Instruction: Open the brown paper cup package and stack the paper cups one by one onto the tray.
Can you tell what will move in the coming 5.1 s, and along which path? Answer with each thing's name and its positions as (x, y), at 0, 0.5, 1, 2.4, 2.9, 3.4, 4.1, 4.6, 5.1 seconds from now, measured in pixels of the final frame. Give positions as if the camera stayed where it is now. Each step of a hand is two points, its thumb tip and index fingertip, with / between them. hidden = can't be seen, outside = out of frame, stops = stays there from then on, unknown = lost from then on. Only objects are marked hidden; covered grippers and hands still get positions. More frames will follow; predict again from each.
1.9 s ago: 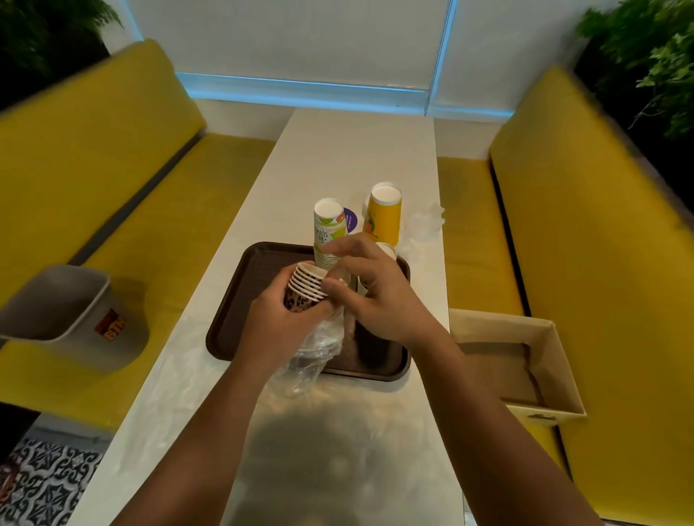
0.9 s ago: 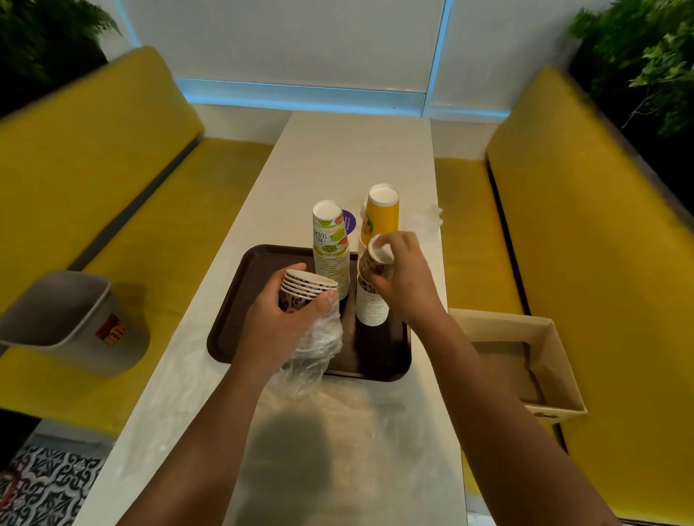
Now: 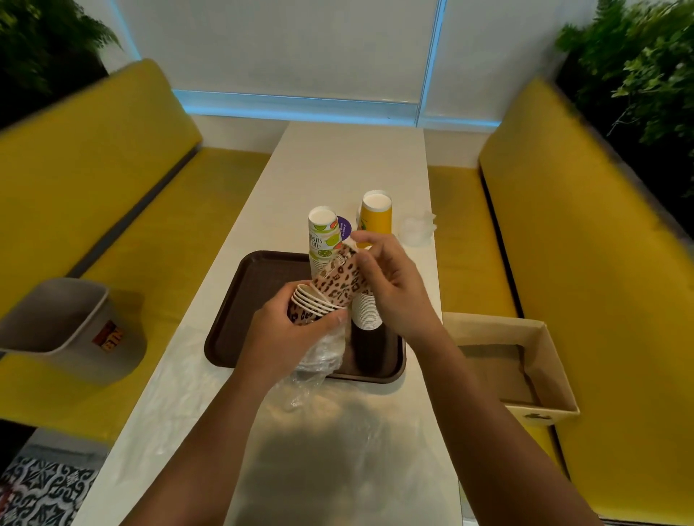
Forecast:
leopard-print paper cup: (339, 277) (374, 251) (369, 275) (369, 275) hidden hidden hidden hidden hidden
leopard-print paper cup: hidden (313, 285) (310, 285) (373, 244) (372, 268) (372, 268) (372, 268) hidden hidden
leopard-print paper cup: hidden hidden hidden (295, 284) (304, 296) (330, 302) (376, 236) (374, 269) (374, 269)
leopard-print paper cup: hidden hidden hidden hidden hidden hidden (303, 293) (311, 296) (320, 303)
clear plastic cup sleeve: (316, 359) (313, 352) (314, 350) (306, 343) (312, 354) (320, 369) (312, 347) (317, 348) (324, 366)
left hand: (342, 313)/(322, 288) (331, 294)/(308, 270) (332, 299)/(311, 280) (317, 286)/(295, 271) (332, 306)/(313, 281) (346, 321)/(328, 307) (329, 291)/(309, 277) (337, 299)/(314, 277) (351, 320)/(335, 294)
right hand: (357, 253)/(348, 254) (359, 275)/(370, 212) (357, 268)/(365, 253) (366, 266)/(373, 235) (322, 291)/(322, 293) (349, 273)/(345, 280) (375, 263)/(378, 198) (363, 267)/(366, 249) (337, 296)/(337, 303)

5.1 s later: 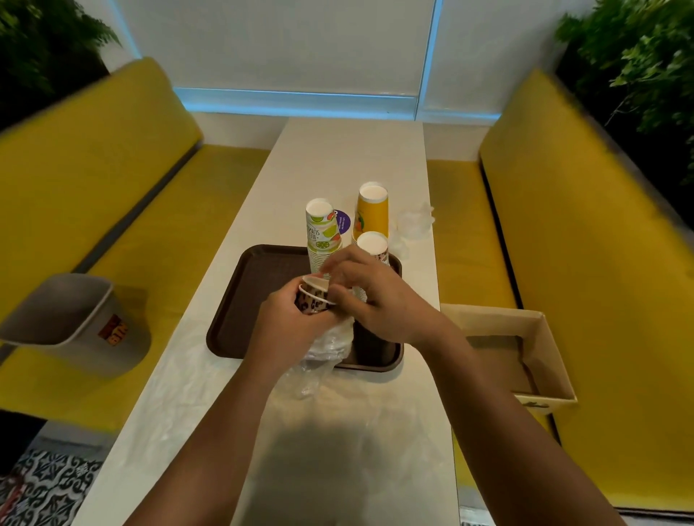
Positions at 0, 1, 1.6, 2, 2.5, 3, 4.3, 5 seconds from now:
leopard-print paper cup: (316, 291) (372, 238) (371, 250) hidden hidden hidden hidden hidden
leopard-print paper cup: hidden (303, 292) (308, 298) (332, 277) (353, 256) (368, 252) stops
clear plastic cup sleeve: (321, 352) (312, 341) (317, 348) (314, 347) (312, 344) (309, 341) (339, 335) (334, 400)
left hand: (347, 308)/(331, 283) (331, 287)/(308, 262) (338, 303)/(320, 269) (337, 299)/(322, 282) (330, 296)/(322, 274) (329, 290)/(315, 272) (299, 313)/(306, 314) (266, 393)/(249, 368)
right hand: (332, 284)/(332, 291) (365, 261)/(371, 227) (320, 292)/(318, 296) (353, 257)/(358, 272) (343, 276)/(337, 224) (354, 261)/(371, 242) (375, 310)/(362, 336) (427, 369)/(412, 400)

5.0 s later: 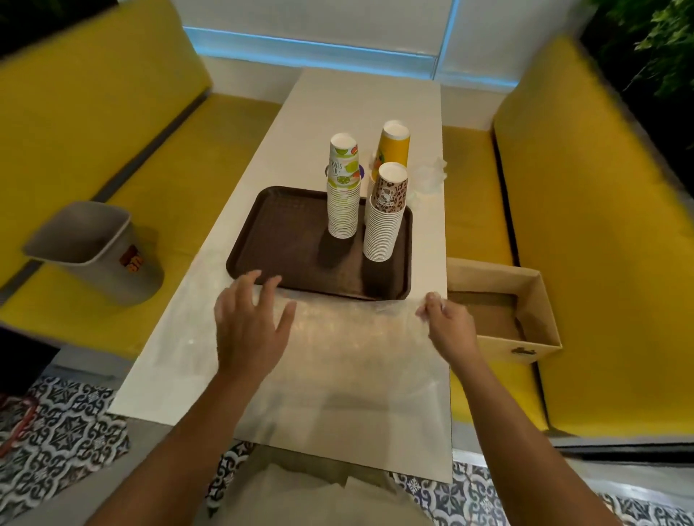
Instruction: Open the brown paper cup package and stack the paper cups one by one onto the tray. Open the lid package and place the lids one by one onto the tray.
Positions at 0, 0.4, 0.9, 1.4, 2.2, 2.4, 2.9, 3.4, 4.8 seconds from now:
clear plastic cup sleeve: (343, 328) (323, 344) (314, 344) (319, 350) (325, 347) (322, 344) (327, 341) stops
left hand: (289, 302)/(274, 281) (288, 343)/(275, 314) (286, 348)/(276, 319) (287, 346)/(275, 316) (286, 344)/(278, 312) (275, 347)/(272, 322) (274, 330)/(270, 308) (300, 332)/(298, 322) (380, 104)/(384, 89)
right hand: (434, 293)/(418, 319) (388, 303)/(410, 275) (291, 350)/(302, 319) (350, 352)/(364, 320) (376, 355)/(389, 324) (376, 352)/(384, 327) (372, 332)/(381, 316) (376, 344)/(382, 328) (462, 200)/(475, 178)

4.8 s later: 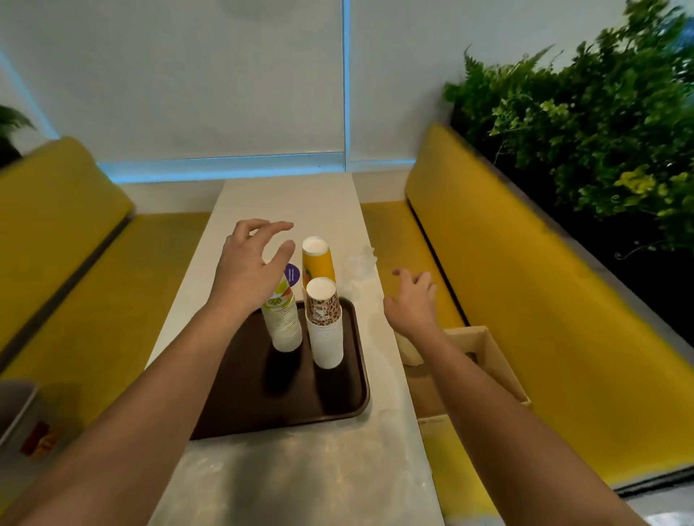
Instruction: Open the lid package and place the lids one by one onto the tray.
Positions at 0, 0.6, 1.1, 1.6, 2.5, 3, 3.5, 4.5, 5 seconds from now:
plastic bag of lids: hidden (343, 282) (334, 287) (350, 289) (292, 377) (247, 394) (226, 384) (290, 366) (297, 348)
left hand: (290, 240)/(292, 224) (328, 231)/(325, 236) (332, 236)/(326, 238) (328, 224)/(326, 228) (287, 365)/(287, 350) (249, 383)/(241, 357) (228, 373)/(219, 353) (252, 343)/(267, 347) (248, 357)/(255, 342)
right hand: (392, 295)/(399, 271) (356, 290)/(341, 267) (347, 295)/(326, 278) (359, 287)/(351, 269) (307, 397)/(313, 348) (312, 364)/(305, 361) (394, 321)/(391, 313) (300, 355)/(301, 353) (306, 340)/(290, 346)

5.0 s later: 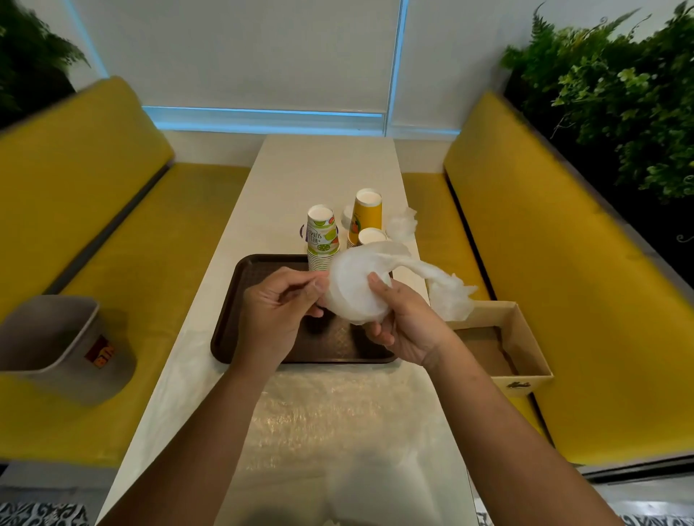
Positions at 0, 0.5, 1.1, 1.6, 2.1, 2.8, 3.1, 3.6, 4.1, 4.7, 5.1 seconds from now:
plastic bag of lids: (359, 283) (354, 279) (328, 271) (360, 290) (378, 281) (386, 272) (362, 281) (347, 275) (372, 263) (355, 280) (349, 295)
left hand: (318, 282)/(322, 272) (316, 276)/(317, 271) (319, 275)/(321, 251) (322, 272)/(333, 256) (339, 312)/(345, 312) (346, 309)/(347, 294) (360, 279)/(356, 264) (340, 281)/(313, 240) (340, 294)/(333, 312) (340, 270)/(345, 257) (340, 262)/(347, 274)
right hand: (368, 277)/(347, 283) (364, 279)/(349, 271) (347, 326)/(349, 331) (375, 276)/(357, 271) (402, 273)/(372, 260) (417, 247)/(387, 249) (396, 257)/(379, 252) (386, 281)/(384, 279) (373, 266)/(366, 248) (353, 291)/(368, 265) (362, 318)/(362, 287)

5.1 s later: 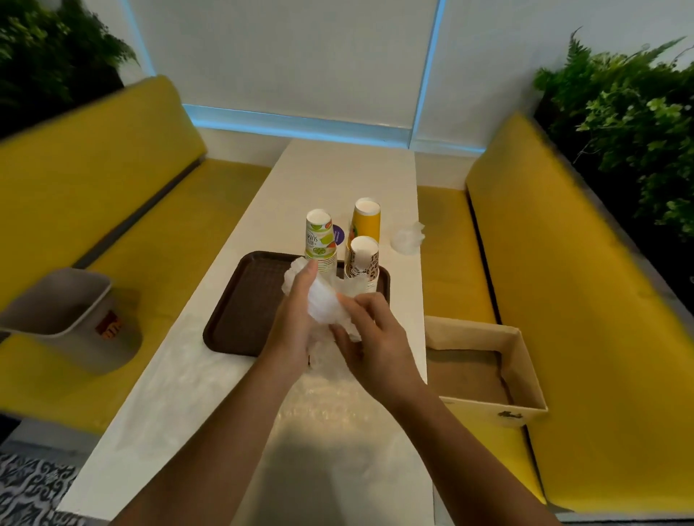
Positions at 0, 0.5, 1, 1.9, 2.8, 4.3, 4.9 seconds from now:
plastic bag of lids: (324, 298) (317, 317) (229, 302) (199, 279) (184, 276) (174, 271) (178, 270)
translucent white cup lid: hidden hidden (253, 278) (219, 262) (259, 273) hidden hidden
left hand: (319, 265)/(328, 278) (322, 286)/(323, 301) (243, 262)/(262, 278) (205, 242)/(226, 260) (189, 251)/(203, 254) (152, 233)/(189, 248) (164, 238)/(195, 249)
right hand: (332, 322)/(339, 292) (324, 330)/(329, 261) (239, 302)/(259, 249) (205, 272)/(229, 241) (248, 284)/(270, 256) (240, 267)/(264, 244) (244, 272)/(265, 256)

